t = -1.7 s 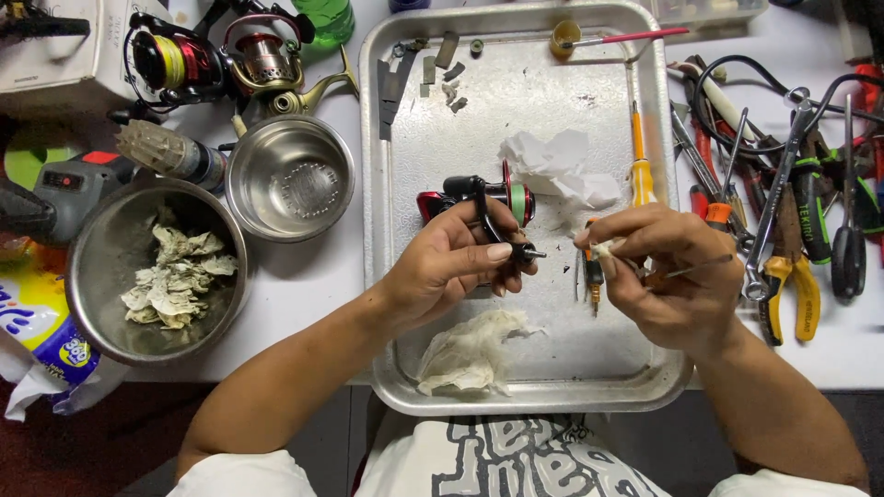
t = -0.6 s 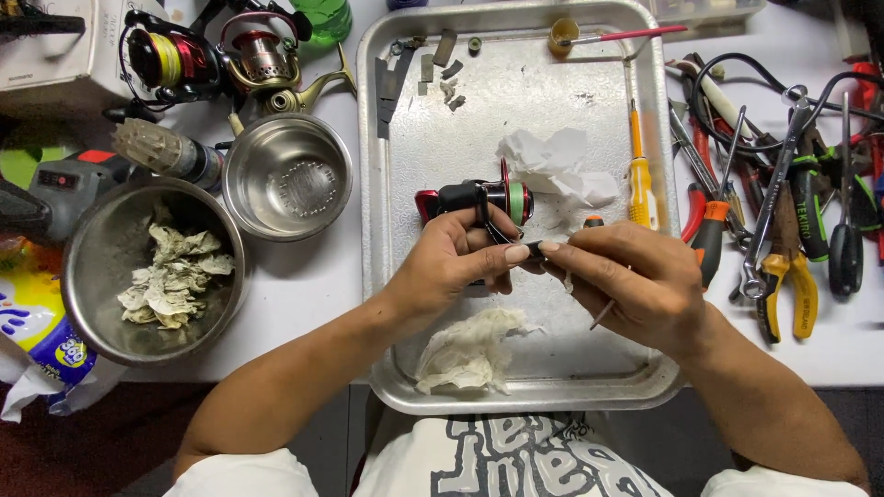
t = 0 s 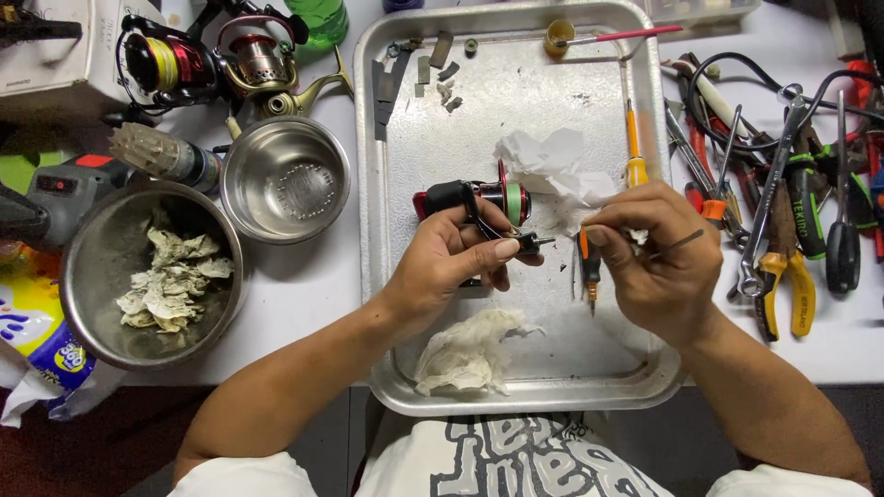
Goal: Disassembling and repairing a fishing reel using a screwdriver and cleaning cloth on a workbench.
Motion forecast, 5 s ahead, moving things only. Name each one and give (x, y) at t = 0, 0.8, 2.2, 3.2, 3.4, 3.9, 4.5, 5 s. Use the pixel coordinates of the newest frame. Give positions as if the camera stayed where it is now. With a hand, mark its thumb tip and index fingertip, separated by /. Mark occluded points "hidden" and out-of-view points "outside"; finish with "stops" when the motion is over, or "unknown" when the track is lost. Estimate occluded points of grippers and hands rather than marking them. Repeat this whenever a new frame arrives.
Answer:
black reel crank handle: (490, 228) (492, 234) (544, 308) (547, 428) (549, 361) (550, 337) (538, 349) (522, 351)
long pink-handled screwdriver: (677, 243) (620, 239) hidden (639, 236) (586, 225) (580, 237) (563, 223) (549, 219)
small twisted scrap of tissue: (565, 281) (565, 281) hidden (535, 324) stops
left hand: (516, 244)/(509, 225) (492, 243)/(524, 215) (545, 338)/(552, 311) (518, 423)/(568, 416) (526, 361)/(560, 351) (527, 323)/(553, 317) (526, 336)/(541, 325) (522, 332)/(531, 334)
right hand: (589, 220)/(592, 222) (560, 260)/(546, 257) (542, 350)/(537, 317) (603, 249)/(559, 237) (565, 232)/(556, 210) (562, 242)/(545, 193) (561, 243)/(543, 189) (575, 238)/(560, 194)

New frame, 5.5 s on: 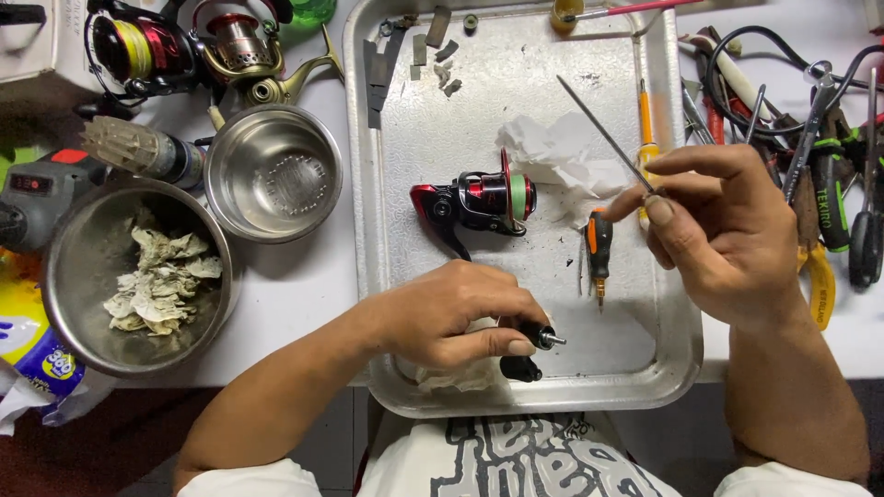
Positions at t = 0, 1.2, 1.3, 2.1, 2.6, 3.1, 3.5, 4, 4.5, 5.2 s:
black reel crank handle: (528, 348) (513, 314) (512, 314) (515, 310) (501, 315) (499, 308) (501, 282) (506, 268) (504, 279) (509, 289)
long pink-handled screwdriver: (638, 177) (714, 290) (712, 290) (700, 274) (690, 292) (683, 283) (670, 291) (665, 287) (655, 293) (663, 315)
left hand: (528, 347)/(543, 336) (522, 301)/(551, 292) (523, 302)/(553, 293) (520, 292)/(541, 283) (519, 296)/(550, 290) (517, 285)/(542, 286) (517, 294)/(541, 269) (515, 278)/(531, 260) (514, 298)/(528, 265) (518, 304)/(542, 283)
right hand: (654, 203)/(660, 173) (781, 280)/(755, 278) (779, 285)/(750, 291) (768, 280)/(733, 259) (746, 306)/(697, 291) (722, 290)/(695, 279) (683, 315)/(678, 300) (668, 309)/(689, 305) (648, 316)/(673, 290) (666, 331)/(679, 321)

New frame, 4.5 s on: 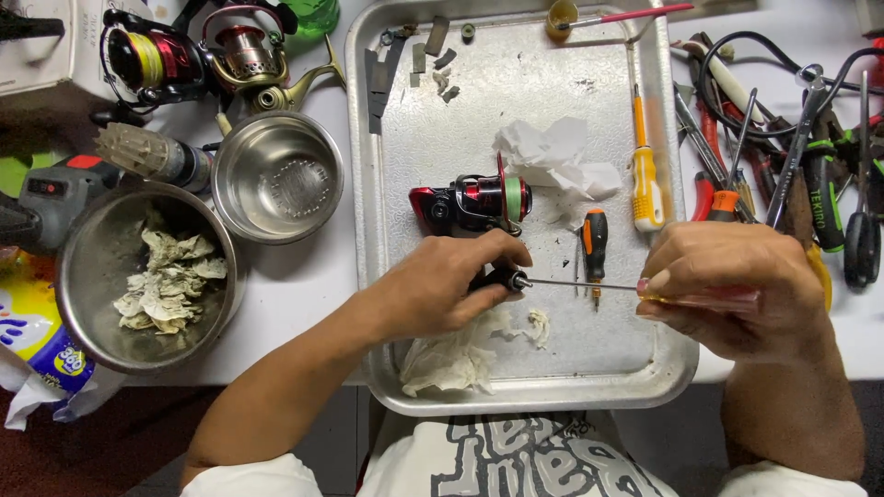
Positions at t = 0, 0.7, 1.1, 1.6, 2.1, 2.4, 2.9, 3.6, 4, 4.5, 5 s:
black reel crank handle: (500, 279) (504, 288) (508, 321) (506, 307) (501, 304) (503, 305) (512, 307) (504, 302) (508, 293) (509, 325) (505, 339)
long pink-handled screwdriver: (644, 289) (651, 310) (658, 313) (638, 303) (652, 305) (657, 316) (661, 325) (662, 318) (651, 317) (632, 335) (655, 317)
crumpled stained cleaning tissue: (450, 359) (450, 359) (450, 359) (450, 359) (450, 359) (450, 359) (500, 351) (480, 359) stops
left hand: (510, 297)/(524, 265) (514, 302)/(536, 282) (518, 341)/(541, 319) (520, 332)/(526, 307) (529, 324)/(537, 299) (531, 325)/(532, 297) (537, 331)/(517, 305) (535, 313)/(531, 286) (524, 307)/(546, 285) (509, 334)/(566, 278) (508, 358)/(560, 266)
right hand: (637, 311)/(660, 285) (655, 325)/(665, 315) (667, 335)/(670, 316) (649, 318)/(647, 296) (664, 320)/(637, 294) (674, 339)/(635, 319) (670, 362)/(635, 318) (662, 335)/(639, 317) (624, 327)/(652, 330) (629, 356)/(631, 339) (680, 343)/(662, 323)

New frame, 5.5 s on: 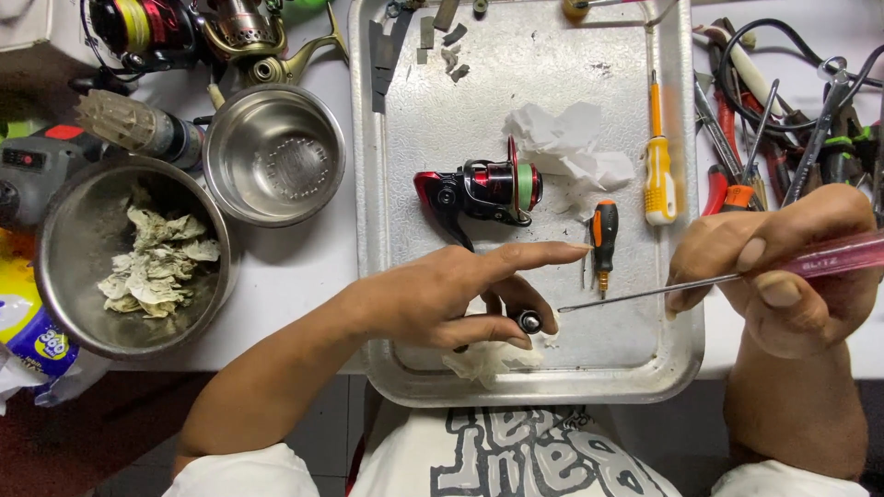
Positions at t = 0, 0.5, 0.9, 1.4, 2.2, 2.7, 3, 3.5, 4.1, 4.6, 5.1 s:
black reel crank handle: (514, 322) (483, 346) (485, 342) (483, 341) (489, 313) (479, 321) (517, 306) (488, 319) (517, 292) (516, 280) (517, 292)
long pink-handled screwdriver: (727, 279) (718, 273) (703, 271) (684, 276) (691, 284) (686, 303) (684, 314) (673, 312) (702, 302) (701, 295) (692, 286)
left hand: (527, 342)/(574, 247) (527, 335)/(555, 274) (528, 338)/(538, 278) (530, 335)/(527, 300) (529, 323)/(535, 294) (523, 326)/(536, 303) (522, 323)/(547, 309) (528, 329)/(534, 303) (539, 311)/(546, 269) (540, 303)/(544, 262) (534, 293)/(537, 291)
right hand: (766, 279)/(761, 254) (748, 274)/(744, 250) (726, 273)/(723, 245) (696, 283)/(702, 256) (712, 294)/(702, 266) (691, 325)/(686, 301) (718, 345)/(683, 316) (680, 329)/(654, 304) (723, 317)/(685, 294) (715, 304)/(681, 284) (723, 286)/(665, 279)

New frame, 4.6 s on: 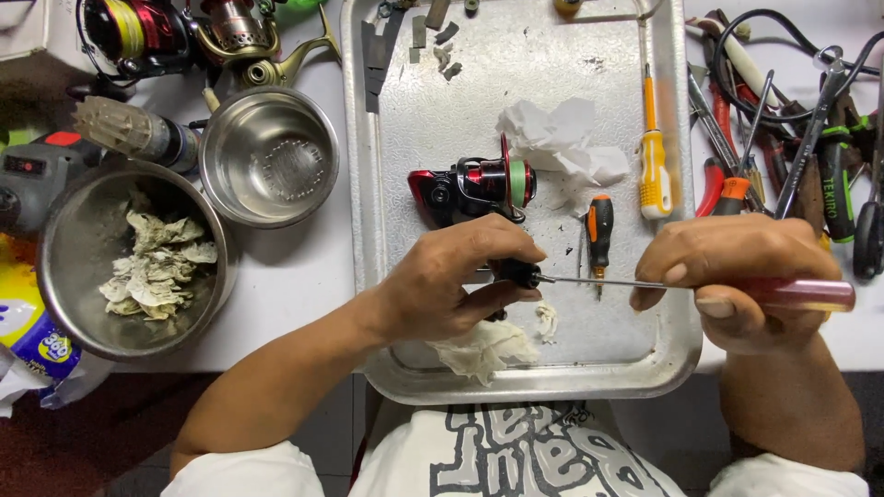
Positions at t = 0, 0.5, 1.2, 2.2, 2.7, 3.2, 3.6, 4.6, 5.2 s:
black reel crank handle: (508, 276) (509, 288) (511, 306) (524, 280) (509, 293) (507, 282) (498, 299) (497, 298) (479, 336)
long pink-handled screwdriver: (691, 287) (681, 278) (743, 229) (725, 277) (720, 283) (688, 282) (681, 283) (677, 278) (668, 290)
left hand: (534, 298)/(536, 257) (526, 288)/(528, 286) (536, 321)/(528, 254) (537, 298)/(546, 268) (539, 301)/(539, 267) (537, 294)/(538, 265) (537, 307)/(539, 277) (530, 320)/(545, 294) (527, 335)/(538, 310)
right hand: (704, 296)/(672, 276) (710, 277)/(655, 271) (801, 189)/(740, 214) (761, 273)/(740, 264) (738, 290)/(722, 276) (679, 301)/(673, 277) (679, 305)/(660, 281) (676, 301)/(652, 280) (664, 309)/(643, 287)

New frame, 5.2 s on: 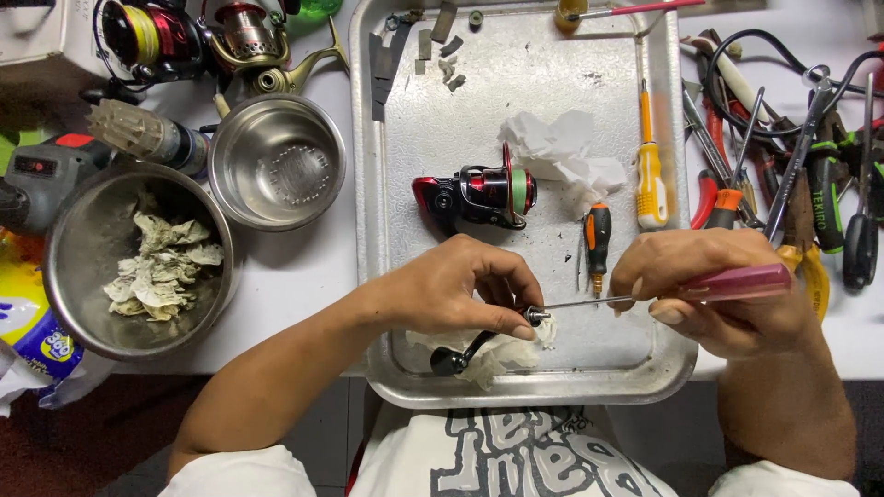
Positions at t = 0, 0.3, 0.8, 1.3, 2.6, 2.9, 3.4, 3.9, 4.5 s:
black reel crank handle: (481, 340) (502, 306) (503, 277) (507, 284) (532, 293) (520, 283) (525, 288) (506, 282) (501, 294)
long pink-handled screwdriver: (666, 294) (679, 277) (662, 244) (707, 239) (641, 228) (676, 212) (646, 213) (665, 244) (698, 255)
left hand: (529, 339)/(539, 315) (538, 307)/(526, 277) (532, 285)/(496, 266) (534, 304)/(527, 266) (532, 306)/(517, 292) (534, 300)/(511, 275) (530, 296)/(523, 257) (530, 285)/(534, 250) (527, 279)/(547, 238)
right hand: (662, 313)/(641, 292) (687, 291)/(659, 270) (692, 235)/(656, 241) (728, 229)/(710, 223) (573, 326)/(593, 265) (596, 261)/(623, 235) (578, 261)/(594, 241) (676, 255)/(628, 227) (726, 256)/(680, 242)

